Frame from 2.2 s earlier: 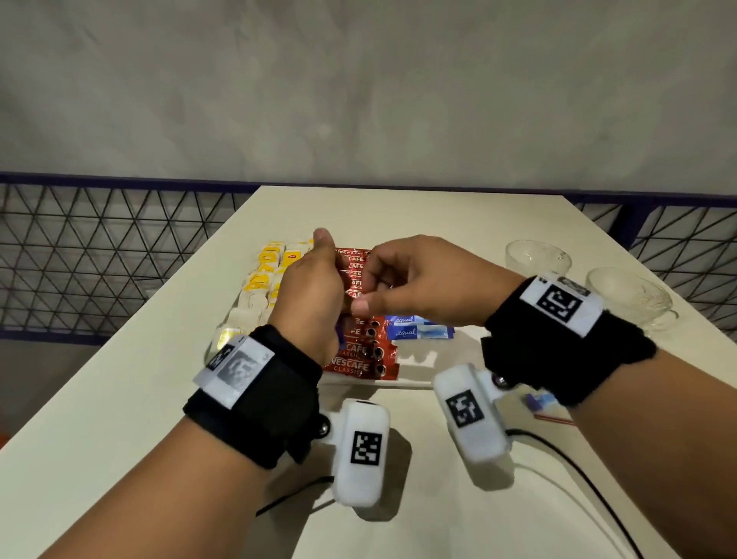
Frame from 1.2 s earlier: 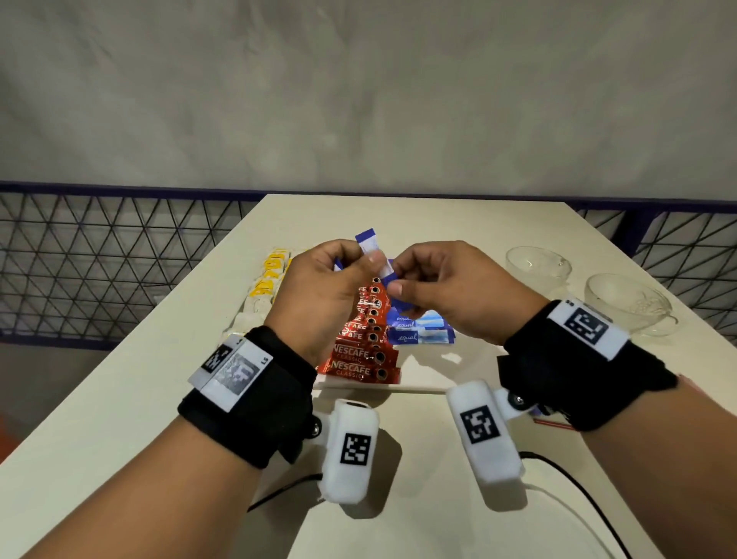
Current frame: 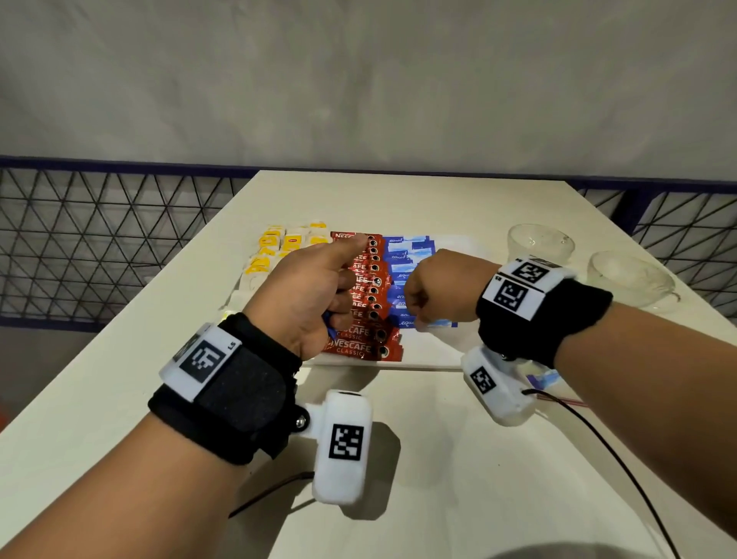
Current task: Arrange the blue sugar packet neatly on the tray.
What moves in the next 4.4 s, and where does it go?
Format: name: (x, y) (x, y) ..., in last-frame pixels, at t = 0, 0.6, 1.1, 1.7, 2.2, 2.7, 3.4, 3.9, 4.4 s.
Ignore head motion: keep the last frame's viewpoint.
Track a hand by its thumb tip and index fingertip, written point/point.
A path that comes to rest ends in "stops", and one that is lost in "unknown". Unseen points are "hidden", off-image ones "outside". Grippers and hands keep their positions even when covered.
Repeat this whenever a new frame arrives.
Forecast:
blue sugar packet: (333, 333) (378, 272) (397, 267) (393, 265) (431, 322) (428, 327) hidden hidden hidden
blue sugar packet: hidden hidden hidden hidden hidden hidden (629, 382) (650, 388) (629, 309)
blue sugar packet: hidden hidden hidden hidden hidden hidden (570, 374) (575, 313) (581, 250)
left hand: (362, 236)/(350, 258) (355, 258)/(366, 249) (370, 266)/(368, 253) (383, 258)/(382, 262) (359, 355)/(356, 344) (358, 345)/(357, 345) (579, 355)/(555, 344) unknown
right hand: (417, 319)/(420, 317) (387, 256)/(397, 268) (406, 257)/(379, 239) (398, 263)/(395, 265) (412, 310)/(416, 311) (414, 314)/(421, 310) (594, 341)/(613, 331) (621, 377)/(658, 371) (610, 293)/(620, 305)

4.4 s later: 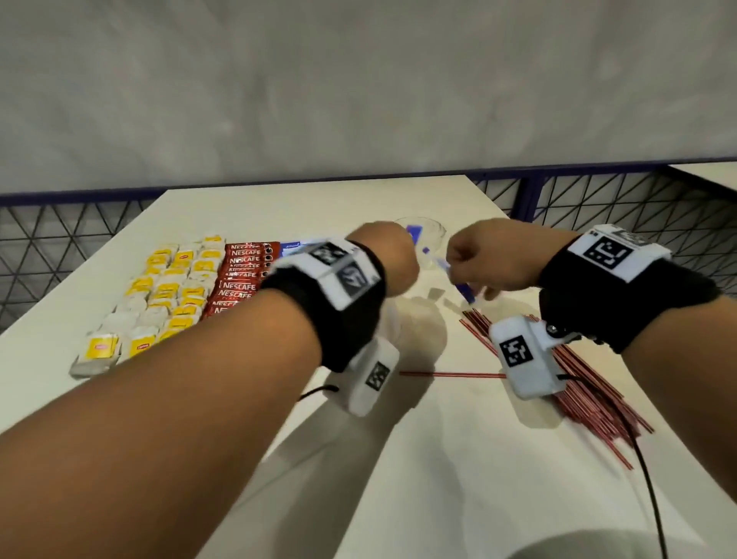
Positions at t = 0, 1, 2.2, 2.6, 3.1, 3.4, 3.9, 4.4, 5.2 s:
blue sugar packet: (458, 282) (292, 323) (287, 326) (287, 326) hidden hidden hidden hidden hidden
blue sugar packet: (415, 235) (208, 227) (246, 247) (268, 257) (308, 334) (304, 336) (277, 333) hidden hidden
blue sugar packet: hidden hidden hidden (200, 255) (189, 260) (186, 261) (204, 266) (274, 328) (284, 334)
left hand: (405, 255)/(396, 265) (233, 231)/(224, 258) (273, 268)/(269, 280) (259, 255)/(253, 270) (248, 254)/(243, 268) (250, 254)/(242, 271) (207, 223)/(252, 221) (275, 319)/(270, 321) (280, 297)/(280, 301)
right hand: (449, 271)/(459, 281) (293, 314)/(293, 312) (255, 245)/(257, 257) (275, 248)/(276, 256) (295, 320)/(294, 325) (289, 322)/(289, 320) (229, 258)/(230, 280) (301, 327)/(299, 322) (322, 336)/(322, 330)

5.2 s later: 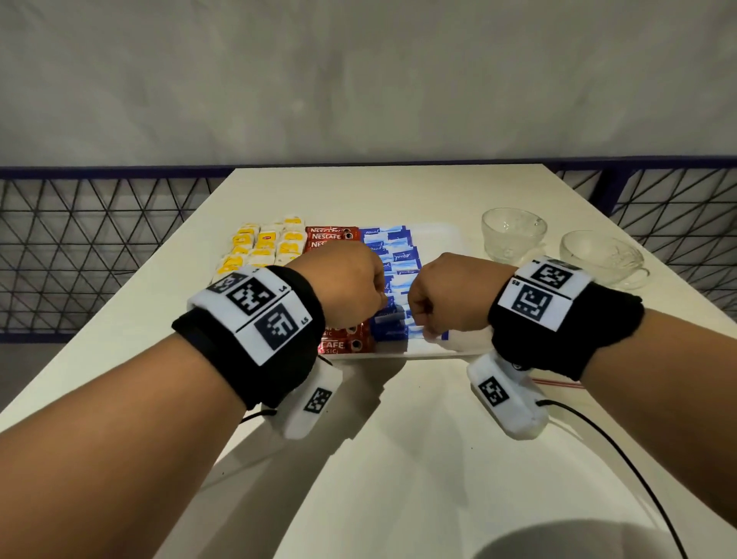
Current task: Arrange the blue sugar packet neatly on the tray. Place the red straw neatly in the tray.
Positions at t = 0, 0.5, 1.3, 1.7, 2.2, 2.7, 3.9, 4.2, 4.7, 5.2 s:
blue sugar packet: (403, 328) (415, 338) (415, 338) (415, 338) (415, 338) (415, 338) hidden hidden hidden hidden
bunch of red straws: hidden hidden hidden hidden hidden (660, 383) (660, 383) (671, 401) (638, 395) (620, 380)
left hand: (387, 288)/(384, 291) (418, 312)/(407, 308) (418, 318)/(416, 313) (372, 273)/(377, 271) (382, 276)/(394, 279) (444, 238)/(446, 229) (641, 366)/(639, 363) (688, 410)/(716, 391) (659, 391)/(672, 372) (633, 369)/(624, 354)
right hand: (421, 330)/(422, 324) (413, 280)/(403, 264) (414, 268)/(411, 257) (404, 275)/(391, 254) (404, 260)/(390, 258) (451, 195)/(442, 192) (685, 385)/(711, 389) (693, 380)/(699, 383) (685, 376)/(719, 380) (672, 375)/(712, 371)

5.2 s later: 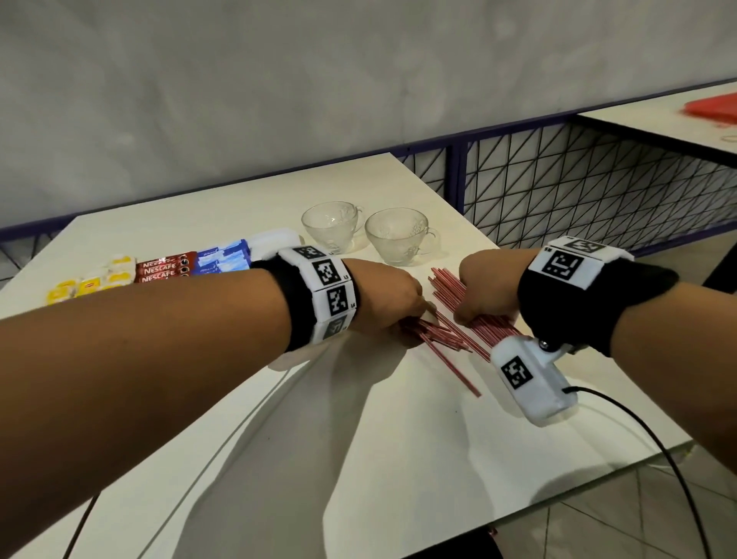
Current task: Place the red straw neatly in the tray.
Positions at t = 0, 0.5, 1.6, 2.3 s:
bunch of red straws: (435, 333) (431, 328) (264, 191) (249, 210)
left hand: (420, 322)/(422, 311) (422, 331)/(417, 307) (285, 168)/(277, 175) (269, 214)/(264, 220)
right hand: (451, 318)/(475, 307) (449, 307)/(476, 309) (302, 204)/(247, 246) (214, 151)/(205, 187)

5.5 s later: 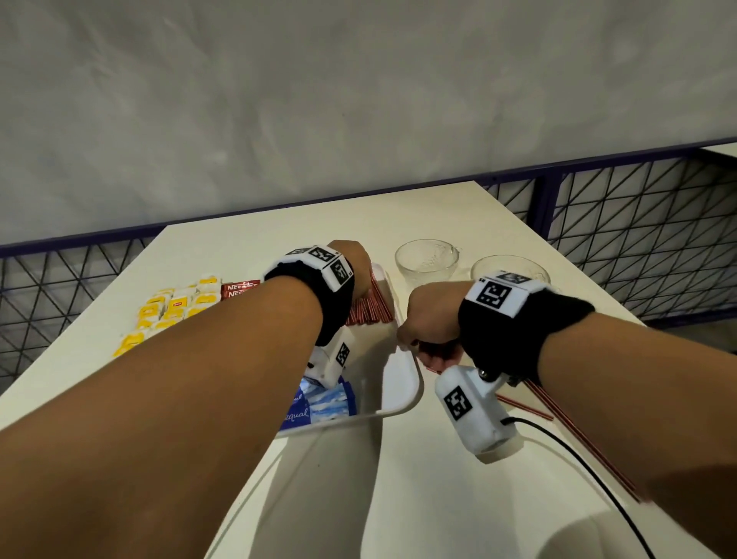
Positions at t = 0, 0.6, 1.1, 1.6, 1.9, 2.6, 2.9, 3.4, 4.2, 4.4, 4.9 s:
bunch of red straws: (582, 436) (582, 436) (616, 458) (589, 421) (596, 401) (431, 238) (416, 243) (443, 270) (344, 310) (360, 310) (295, 232)
single red straw: hidden hidden hidden hidden (566, 412) (566, 412) (566, 412) (566, 412) (487, 338) (394, 290) hidden
left hand: (364, 288)/(361, 280) (492, 386)/(485, 385) (586, 451)/(652, 425) (578, 432)/(558, 412) (581, 419)/(562, 394) (464, 226)/(457, 233) (443, 261)/(430, 272) (437, 297)/(431, 300) (390, 304)/(376, 318) (412, 326)/(397, 325) (338, 214)/(329, 215)
right hand: (405, 340)/(418, 353) (622, 395)/(654, 406) (647, 377)/(641, 397) (633, 379)/(626, 390) (648, 354)/(635, 368) (485, 243)/(404, 301) (505, 197)/(437, 253) (457, 199)/(433, 241) (474, 328)/(486, 346) (385, 292)/(387, 295) (362, 249)/(297, 299)

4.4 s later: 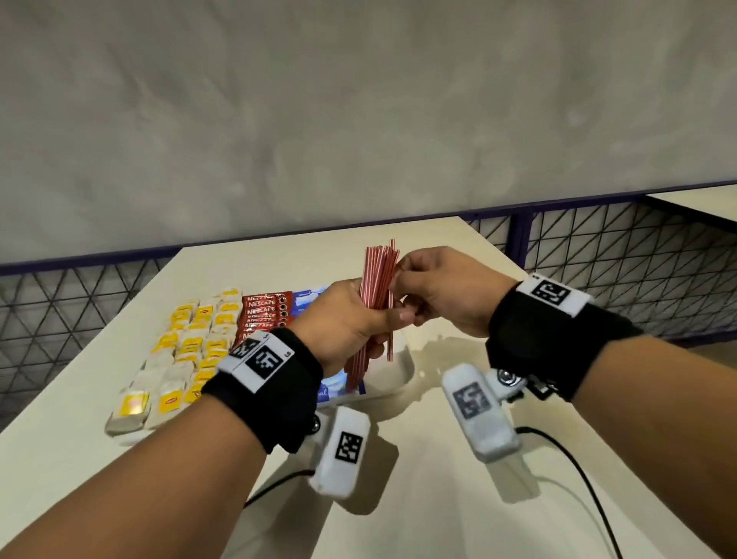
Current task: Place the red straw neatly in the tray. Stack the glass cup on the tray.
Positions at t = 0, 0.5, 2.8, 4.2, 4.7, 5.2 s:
bunch of red straws: (372, 302) (327, 244) (381, 358) (379, 352) stops
left hand: (411, 315)/(400, 313) (357, 232)/(352, 231) (382, 334)/(370, 334) (317, 300)/(317, 305) (247, 308)/(245, 319) (123, 389)/(113, 394)
right hand: (390, 289)/(392, 291) (372, 260)/(321, 297) (406, 344)/(410, 353) (390, 335)/(387, 323) (392, 328)/(401, 316) (415, 369)/(412, 369)

